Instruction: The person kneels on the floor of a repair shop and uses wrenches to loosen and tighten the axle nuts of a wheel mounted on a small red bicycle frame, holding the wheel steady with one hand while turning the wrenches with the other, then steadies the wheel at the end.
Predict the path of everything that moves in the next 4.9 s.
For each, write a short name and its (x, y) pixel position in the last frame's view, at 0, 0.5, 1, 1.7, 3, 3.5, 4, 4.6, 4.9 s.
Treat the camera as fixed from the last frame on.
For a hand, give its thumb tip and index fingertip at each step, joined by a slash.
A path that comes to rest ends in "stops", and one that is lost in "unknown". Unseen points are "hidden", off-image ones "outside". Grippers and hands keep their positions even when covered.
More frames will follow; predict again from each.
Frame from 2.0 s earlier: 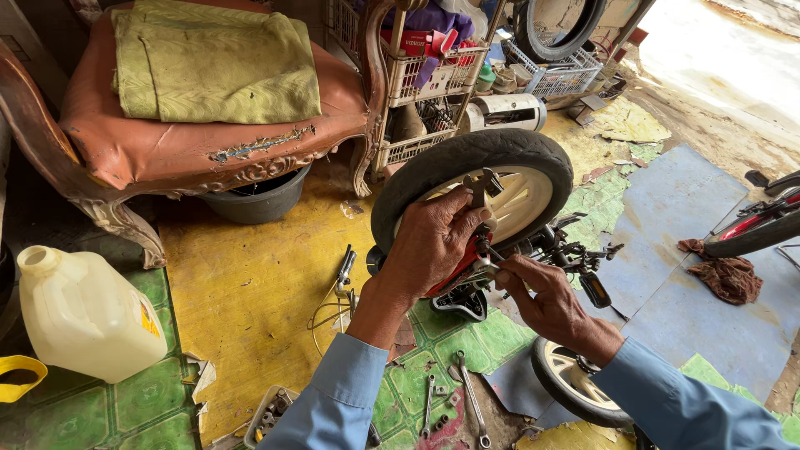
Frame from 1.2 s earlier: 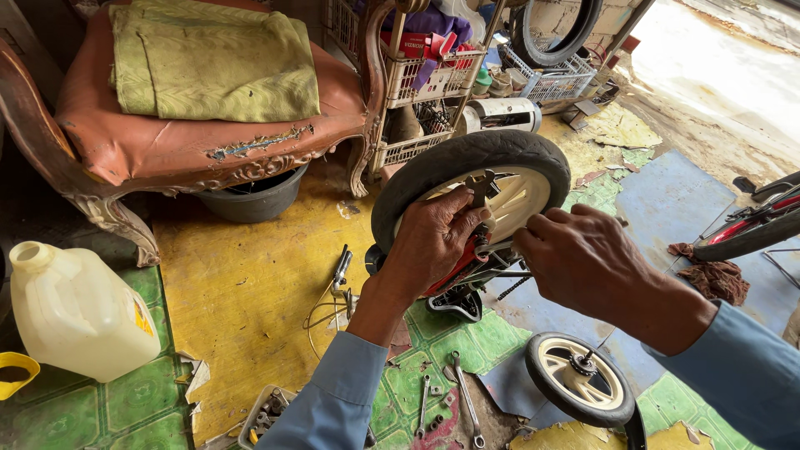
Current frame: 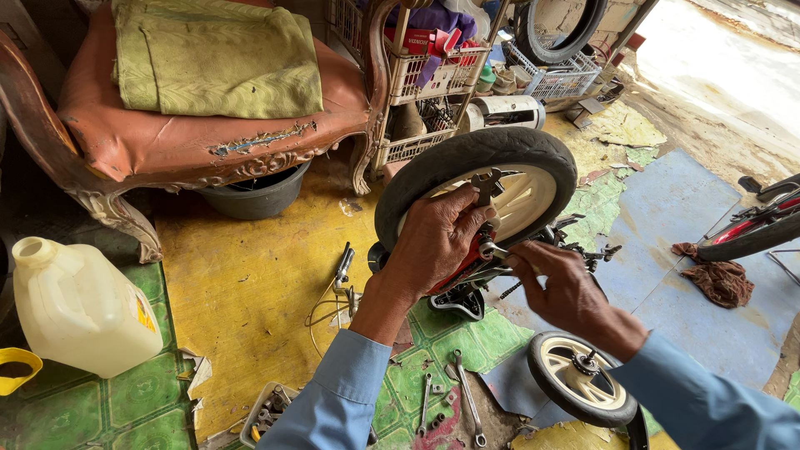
silver combination wrench: (510, 256) (500, 265) (510, 256) (510, 240) (506, 270) (506, 245) stops
flat dark cone wrench: (484, 191) (481, 191) (480, 189) (481, 189) (481, 188) (478, 189) (468, 190) (468, 191) (476, 195)
left hand: (485, 209)/(488, 204) (484, 208)/(482, 205) (482, 209)/(481, 203) (483, 208)/(482, 202) (484, 208)/(485, 202) (482, 208)/(479, 206) (477, 211)/(474, 210) (478, 211)/(470, 213) (482, 210)/(477, 204)
right hand: (511, 259)/(505, 260) (500, 265)/(490, 266) (527, 260)/(525, 259) (543, 252)/(526, 239) (503, 276)/(497, 272) (536, 253)/(521, 244) (520, 249)/(528, 247) (509, 252)/(522, 254) (527, 248)/(523, 237)

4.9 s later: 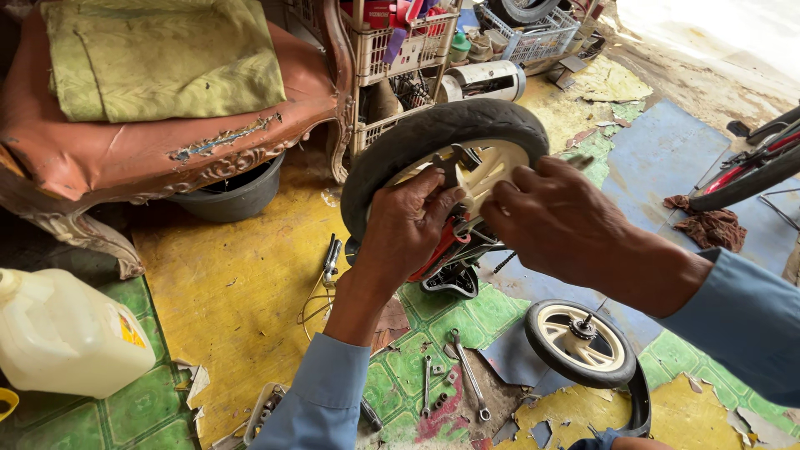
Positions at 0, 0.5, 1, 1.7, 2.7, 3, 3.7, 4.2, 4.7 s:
silver combination wrench: (482, 220) (482, 238) (481, 246) (484, 248) (483, 220) (491, 226) stops
right hand: (510, 223)/(504, 212) (484, 239)/(479, 235) (477, 242)/(478, 242) (482, 247)/(484, 243) (522, 227)/(495, 205) (502, 228)/(511, 220) (505, 235)/(511, 226) stops

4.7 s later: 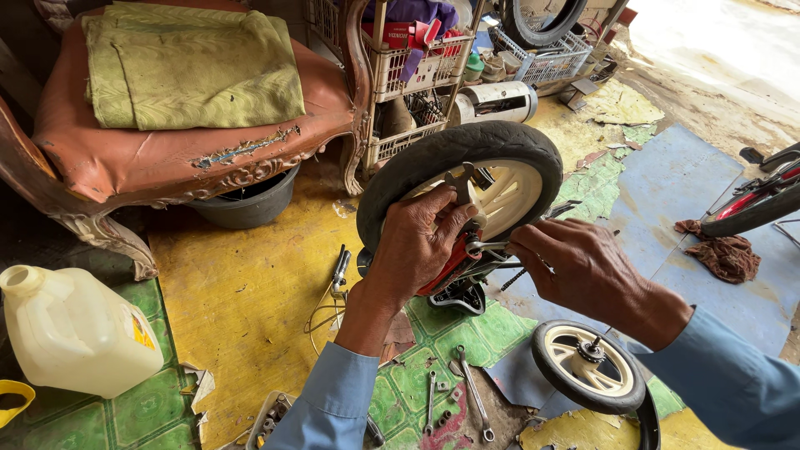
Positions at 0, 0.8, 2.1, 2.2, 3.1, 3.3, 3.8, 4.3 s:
silver combination wrench: (501, 246) (500, 251) (500, 253) (500, 253) (501, 253) (500, 253) (501, 254) (493, 265)
right hand: (514, 250)/(515, 244) (510, 255)/(505, 243) (510, 259)/(505, 245) (509, 258)/(505, 246) (511, 259)/(505, 246) (511, 259)/(505, 245) (509, 260)/(504, 249) (490, 269)/(484, 265)

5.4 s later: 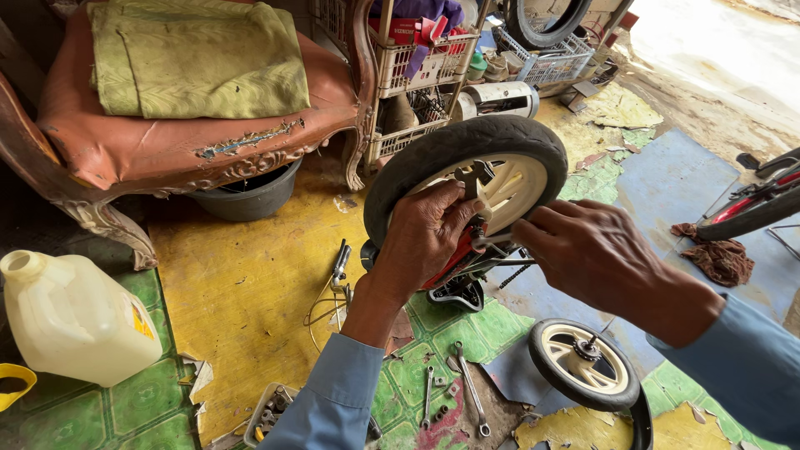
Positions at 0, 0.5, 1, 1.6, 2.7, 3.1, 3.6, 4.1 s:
silver combination wrench: (505, 238) (497, 231) (505, 237) (493, 257) (507, 244) (491, 237) stops
right hand: (537, 245)/(516, 231) (523, 236)/(518, 224) (527, 245)/(515, 234) (498, 258)/(488, 249) (540, 248)/(527, 240) (526, 243)/(526, 230) (505, 243)/(516, 233) (520, 235)/(519, 227)

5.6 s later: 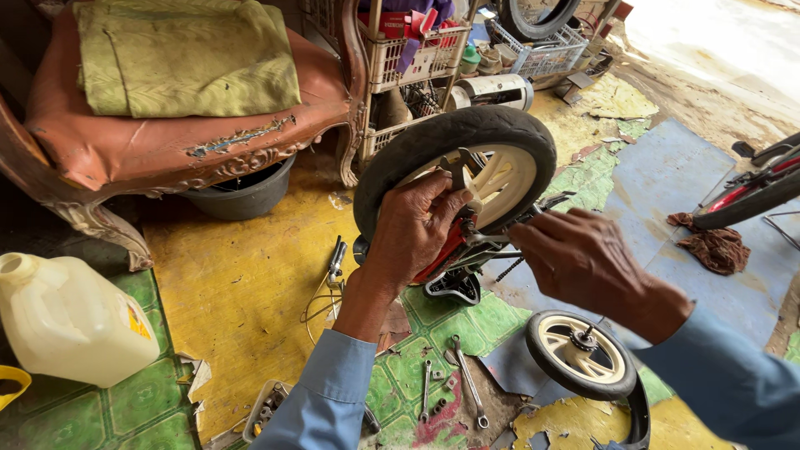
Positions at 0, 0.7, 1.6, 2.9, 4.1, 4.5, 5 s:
silver combination wrench: (500, 239) (492, 223) (491, 259) (484, 224) (497, 240) (495, 254) (507, 225)
right hand: (523, 246)/(512, 238) (529, 234)/(513, 222) (484, 262)/(474, 255) (508, 226)/(510, 217) (520, 250)/(503, 232) (519, 254)/(502, 246) (560, 231)/(546, 215)

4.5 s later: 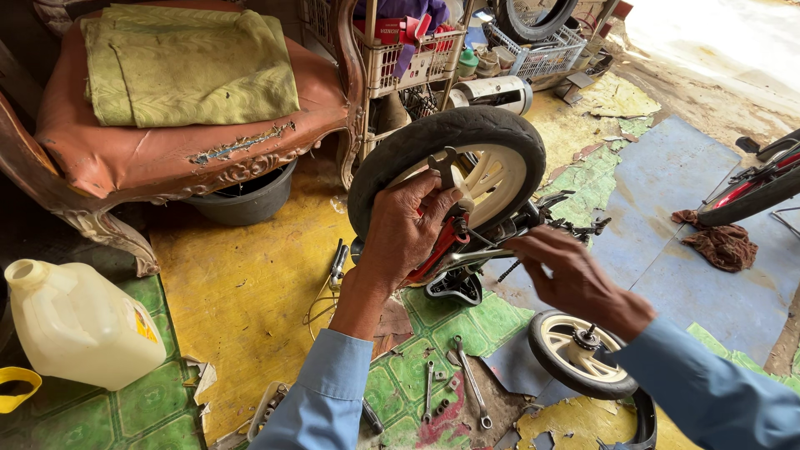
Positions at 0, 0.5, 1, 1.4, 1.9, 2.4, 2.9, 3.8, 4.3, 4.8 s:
silver combination wrench: (492, 254) (501, 224) (496, 213) (503, 231) (486, 248) (493, 243) (493, 244) (507, 231) (499, 219) (497, 216)
right hand: (516, 253)/(500, 245) (554, 229)/(539, 213) (549, 209)/(532, 194) (538, 234)/(527, 227) (498, 264)/(488, 252) (516, 256)/(503, 242) (510, 254)/(506, 244) (546, 234)/(545, 223) (531, 214)/(542, 213) (538, 214)/(534, 205)

